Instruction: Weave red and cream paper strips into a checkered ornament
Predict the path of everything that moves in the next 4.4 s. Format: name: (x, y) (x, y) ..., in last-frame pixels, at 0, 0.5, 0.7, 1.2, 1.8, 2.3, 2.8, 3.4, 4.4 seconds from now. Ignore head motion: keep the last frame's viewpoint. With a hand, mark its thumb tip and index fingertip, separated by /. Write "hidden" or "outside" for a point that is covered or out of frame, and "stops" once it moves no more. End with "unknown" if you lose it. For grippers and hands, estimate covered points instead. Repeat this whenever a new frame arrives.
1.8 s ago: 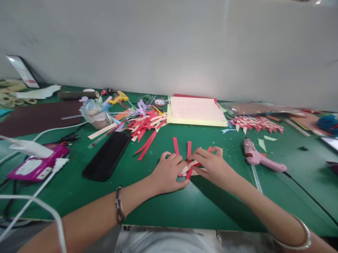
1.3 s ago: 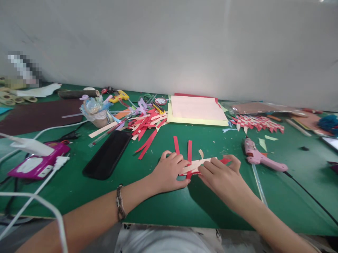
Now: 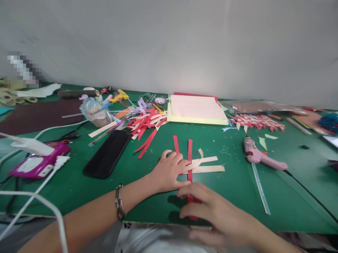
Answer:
left hand: (193, 183)/(190, 164) (190, 183)/(190, 164) (190, 184)/(190, 164) (188, 183)/(188, 164) (178, 198)/(184, 176) (178, 199)/(186, 176) (179, 199)/(188, 173) (182, 208)/(186, 181) (180, 206)/(185, 182)
right hand: (189, 232)/(183, 219) (193, 171)/(196, 175) (196, 169)/(197, 174) (195, 169)/(196, 172) (200, 165)/(198, 166) (202, 173)/(199, 171) (203, 173)/(203, 174) (196, 170)/(199, 168) (197, 161)/(187, 159)

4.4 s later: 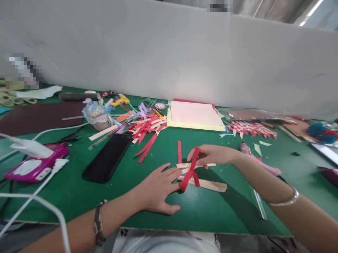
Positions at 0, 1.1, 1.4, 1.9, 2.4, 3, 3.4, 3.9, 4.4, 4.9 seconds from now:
red and cream paper strip weave: (191, 173) (190, 175) (191, 173) (190, 171) (188, 170) (182, 166) (184, 169) (185, 170) stops
left hand: (180, 211)/(184, 187) (179, 208)/(185, 188) (180, 208)/(183, 188) (176, 195)/(184, 186) (186, 167)/(188, 163) (182, 162)/(179, 168) (178, 159)/(177, 166) (178, 160)/(177, 166) (183, 181)/(179, 171) (185, 184)/(177, 175)
right hand: (196, 165)/(187, 164) (197, 166)/(195, 166) (201, 164)/(202, 169) (199, 157)/(198, 163) (190, 157)/(193, 163) (181, 175)/(177, 170) (195, 172)/(191, 175) (195, 169)/(200, 176) (191, 164)/(198, 171) (199, 148)/(194, 152)

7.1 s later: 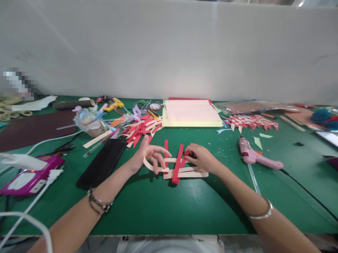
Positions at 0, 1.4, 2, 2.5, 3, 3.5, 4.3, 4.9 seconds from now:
left hand: (150, 134)/(171, 160) (170, 159)/(166, 164) (174, 166)/(170, 164) (175, 165)/(173, 159) (175, 172)/(173, 161) (176, 176)/(171, 165) (173, 173)/(172, 165) (182, 189)/(171, 168)
right hand: (186, 156)/(188, 159) (189, 155)/(189, 156) (184, 157)/(183, 152) (188, 144)/(185, 149) (187, 178)/(183, 161) (178, 160)/(177, 162) (179, 164)/(174, 164) (182, 165)/(179, 165)

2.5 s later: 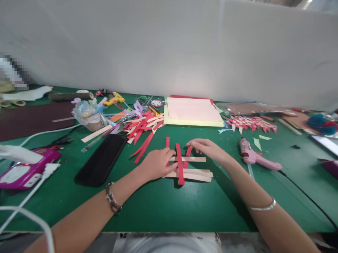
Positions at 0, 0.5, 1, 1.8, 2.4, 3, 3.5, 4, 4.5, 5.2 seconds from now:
left hand: (176, 163)/(175, 157) (177, 169)/(175, 159) (178, 174)/(172, 163) (174, 171)/(173, 163) (184, 187)/(172, 166) (184, 192)/(173, 166) (183, 194)/(174, 165) (182, 186)/(174, 166) (181, 182)/(177, 162) (183, 185)/(178, 156)
right hand: (190, 142)/(187, 147) (189, 176)/(185, 159) (180, 158)/(179, 159) (180, 161)/(176, 161) (184, 163)/(181, 163) (184, 160)/(178, 152) (182, 153)/(180, 152) (181, 150)/(179, 147) (179, 155)/(175, 145) (176, 147)/(179, 149)

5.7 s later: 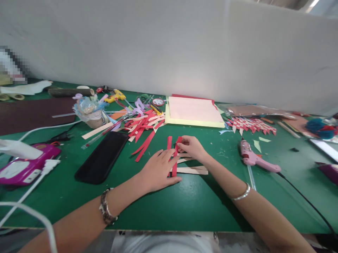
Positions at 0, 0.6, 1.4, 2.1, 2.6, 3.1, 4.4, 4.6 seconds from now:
red and cream paper strip weave: (177, 162) (175, 163) (171, 162) (171, 162) (172, 162) (171, 162) (175, 161) (177, 163)
left hand: (181, 180)/(180, 159) (175, 183)/(179, 158) (166, 177)/(169, 161) (165, 179)/(168, 162) (168, 176)/(167, 162) (167, 173)/(167, 164) (156, 134)/(168, 146) (156, 142)/(173, 150)
right hand: (177, 145)/(179, 146) (176, 146)/(177, 141) (174, 175)/(169, 163) (174, 178)/(172, 162) (175, 176)/(174, 166) (175, 180)/(172, 174) (174, 160)/(177, 164) (178, 158)/(176, 160)

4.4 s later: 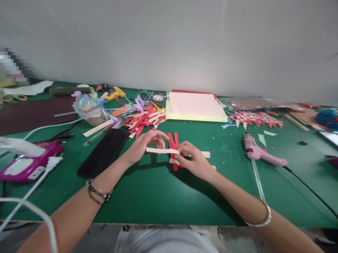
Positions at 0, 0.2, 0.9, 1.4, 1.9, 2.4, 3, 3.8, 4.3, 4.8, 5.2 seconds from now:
red and cream paper strip weave: (175, 156) (176, 157) (181, 160) (179, 160) stops
left hand: (154, 129)/(167, 141) (153, 136)/(172, 144) (181, 178)/(176, 164) (178, 173)/(174, 167) (171, 183)/(177, 176) (168, 187)/(178, 173) (168, 193)/(179, 176) (166, 197)/(181, 179) stops
right hand: (174, 155)/(177, 159) (178, 153)/(176, 155) (200, 153)/(196, 138) (183, 175)/(181, 171) (185, 178)/(181, 171) (180, 176)/(180, 175) (187, 177)/(184, 173) (190, 178)/(190, 181) (187, 179)/(187, 183) (185, 181)/(181, 180) (184, 179)/(181, 182)

